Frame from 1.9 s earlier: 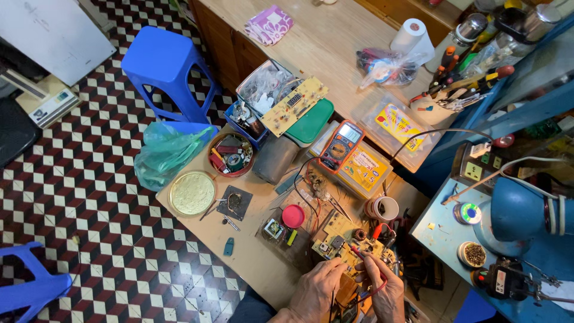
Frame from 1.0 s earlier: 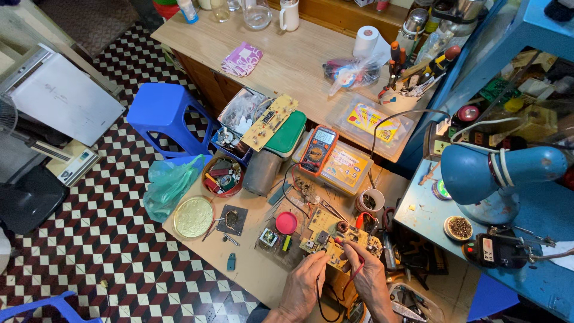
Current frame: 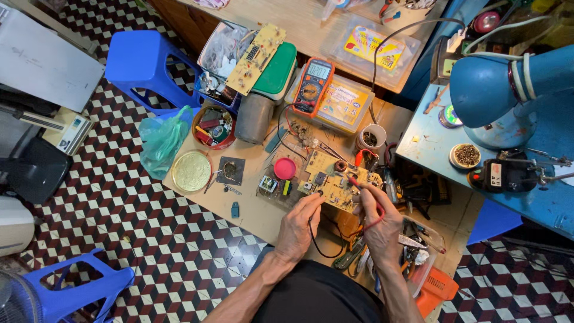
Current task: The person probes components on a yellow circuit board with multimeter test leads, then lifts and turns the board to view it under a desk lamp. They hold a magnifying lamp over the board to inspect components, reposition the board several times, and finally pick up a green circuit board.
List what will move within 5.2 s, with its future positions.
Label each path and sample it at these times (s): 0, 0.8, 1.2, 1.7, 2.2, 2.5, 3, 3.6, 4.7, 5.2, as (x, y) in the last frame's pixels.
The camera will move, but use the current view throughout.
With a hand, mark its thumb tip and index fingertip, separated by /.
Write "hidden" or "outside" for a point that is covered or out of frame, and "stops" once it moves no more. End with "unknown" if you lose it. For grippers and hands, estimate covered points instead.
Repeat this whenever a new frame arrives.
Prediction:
red multimeter probe: (361, 187) (393, 248) (377, 272) (359, 269) (369, 260) (368, 255) (350, 252) (361, 253) (376, 243) (391, 252)
black multimeter probe: (316, 200) (322, 211) (341, 243) (327, 259) (324, 252) (322, 239) (347, 242) (354, 250) (353, 243) (356, 241)
left hand: (320, 206)/(323, 193) (324, 218)/(330, 209) (332, 251)/(353, 243) (322, 261)/(336, 253) (326, 260)/(337, 249) (322, 247)/(333, 238) (323, 248)/(343, 244) (342, 255)/(349, 251) (348, 249)/(351, 254) (350, 240)/(357, 238)
right hand: (367, 192)/(361, 184) (385, 259)/(394, 246) (364, 281)/(379, 269) (351, 279)/(362, 268) (356, 270)/(370, 259) (355, 265)/(370, 254) (343, 264)/(354, 248) (341, 273)/(354, 261) (366, 262)/(371, 253) (390, 269)/(391, 257)

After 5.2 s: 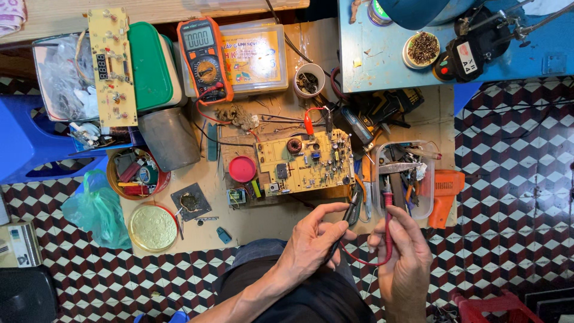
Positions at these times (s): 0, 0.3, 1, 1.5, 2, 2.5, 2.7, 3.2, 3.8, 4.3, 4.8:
red multimeter probe: (388, 204) (398, 197) (389, 193) (393, 188) (389, 186) (379, 182) (378, 182) (376, 182) (369, 179) stops
black multimeter probe: (347, 219) (345, 225) (338, 237) (334, 232) (334, 226) (332, 221) (332, 221) (330, 208) (330, 173) stops
left hand: (341, 226)/(346, 212) (339, 229)/(352, 222) (351, 243)/(351, 224) (351, 236)/(354, 216) (349, 232)/(351, 211) (347, 226)/(349, 207) (348, 227)/(349, 207) (339, 215)/(339, 198) (336, 174)/(337, 163) stops
right hand: (398, 225)/(391, 209) (401, 224)/(394, 203) (392, 211)/(391, 197) (400, 206)/(399, 193) (396, 202)/(396, 191) (388, 198)/(386, 186) (386, 197)/(384, 185) (386, 196)/(384, 185) (378, 194)/(377, 180) stops

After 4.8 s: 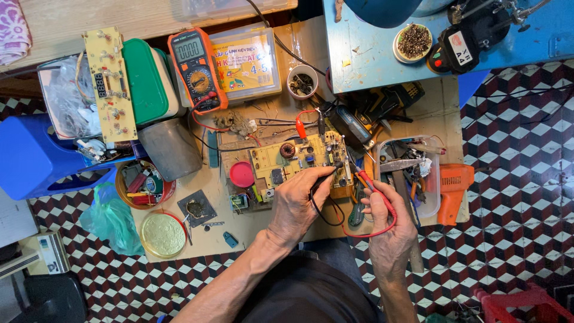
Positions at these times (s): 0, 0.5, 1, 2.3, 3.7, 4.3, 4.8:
red multimeter probe: (368, 181) (364, 181) (363, 181) (362, 178) (368, 169) (391, 188) (378, 156)
black multimeter probe: (323, 179) (323, 179) (323, 180) (324, 178) (320, 174) (321, 180) (326, 191)
left hand: (330, 180)/(330, 167) (329, 182)/(329, 170) (331, 183)/(331, 170) (330, 183)/(331, 172) (325, 173)/(326, 167) (326, 184)/(324, 174) (332, 192)/(326, 182)
right hand: (377, 199)/(376, 183) (375, 199)/(373, 183) (373, 196)/(372, 182) (376, 188)/(370, 179) (377, 171)/(375, 162) (409, 197)/(400, 186) (399, 152)/(389, 149)

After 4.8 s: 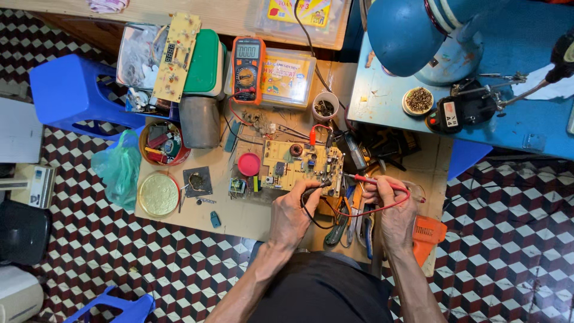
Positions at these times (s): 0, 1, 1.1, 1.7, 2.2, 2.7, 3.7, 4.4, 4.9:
black multimeter probe: (314, 188) (316, 187) (316, 186) (316, 186) (317, 186) (322, 185) (323, 177) stops
left hand: (319, 190)/(316, 182) (321, 191)/(317, 181) (320, 190)/(317, 181) (319, 190)/(318, 181) (321, 190)/(319, 181) (327, 188)/(326, 180) (326, 181)/(324, 175) stops
right hand: (383, 181)/(377, 178) (371, 187)/(366, 183) (371, 187)/(366, 183) (369, 189)/(364, 183) (364, 189)/(361, 182) (365, 188)/(362, 183) (364, 182)/(362, 178) stops

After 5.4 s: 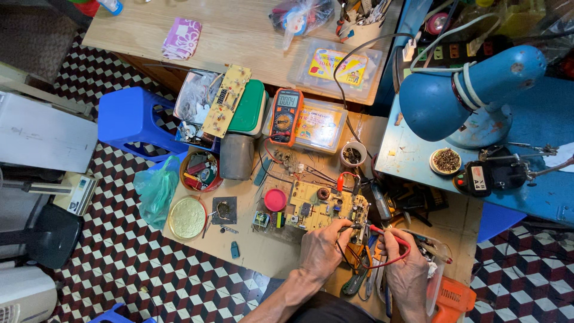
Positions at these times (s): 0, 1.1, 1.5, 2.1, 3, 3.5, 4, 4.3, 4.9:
red multimeter probe: (379, 231) (382, 236) (382, 236) (379, 232) (379, 231) (379, 232) (376, 233) (383, 239) (323, 270)
black multimeter probe: (347, 227) (349, 233) (324, 244) (328, 250) (328, 249) (328, 250) (331, 254) (317, 262) (279, 240)
left hand: (350, 230)/(349, 225) (352, 237)/(350, 229) (324, 248)/(323, 238) (330, 255)/(328, 244) (332, 253)/(331, 244) (332, 255)/(330, 244) (334, 260)/(333, 249) (321, 265)/(320, 255) (283, 242)/(287, 233)
right hand: (389, 237)/(386, 233) (390, 241)/(388, 234) (390, 246)/(388, 238) (388, 246)/(387, 235) (387, 243)/(387, 233) (387, 245)/(386, 234) (384, 244)/(382, 233) (392, 253)/(390, 242) (321, 279)/(324, 263)

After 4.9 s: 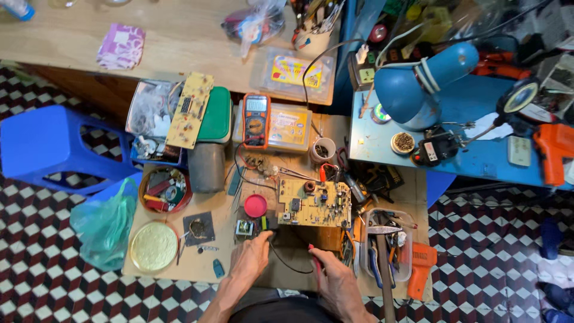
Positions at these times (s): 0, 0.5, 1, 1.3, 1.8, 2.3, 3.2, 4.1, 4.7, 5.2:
white power plug with black cord: (362, 54) (362, 54) (374, 61) (366, 63) (374, 50) (309, 106) hidden hidden hidden hidden
left hand: (269, 241)/(271, 231) (353, 104)/(350, 94) (386, 69)/(378, 46) (370, 72)/(364, 61) (383, 50)/(375, 47) (307, 91)/(304, 103) (281, 232)/(276, 224) (306, 232)/(309, 233) stops
right hand: (315, 264)/(314, 249) (318, 230)/(321, 218) (344, 104)/(371, 74) (359, 86)/(374, 77) (364, 91)/(370, 69) (338, 118)/(349, 97) (358, 224)/(354, 223) (342, 227)/(338, 232) (339, 236)/(335, 239) (337, 235)/(333, 239)

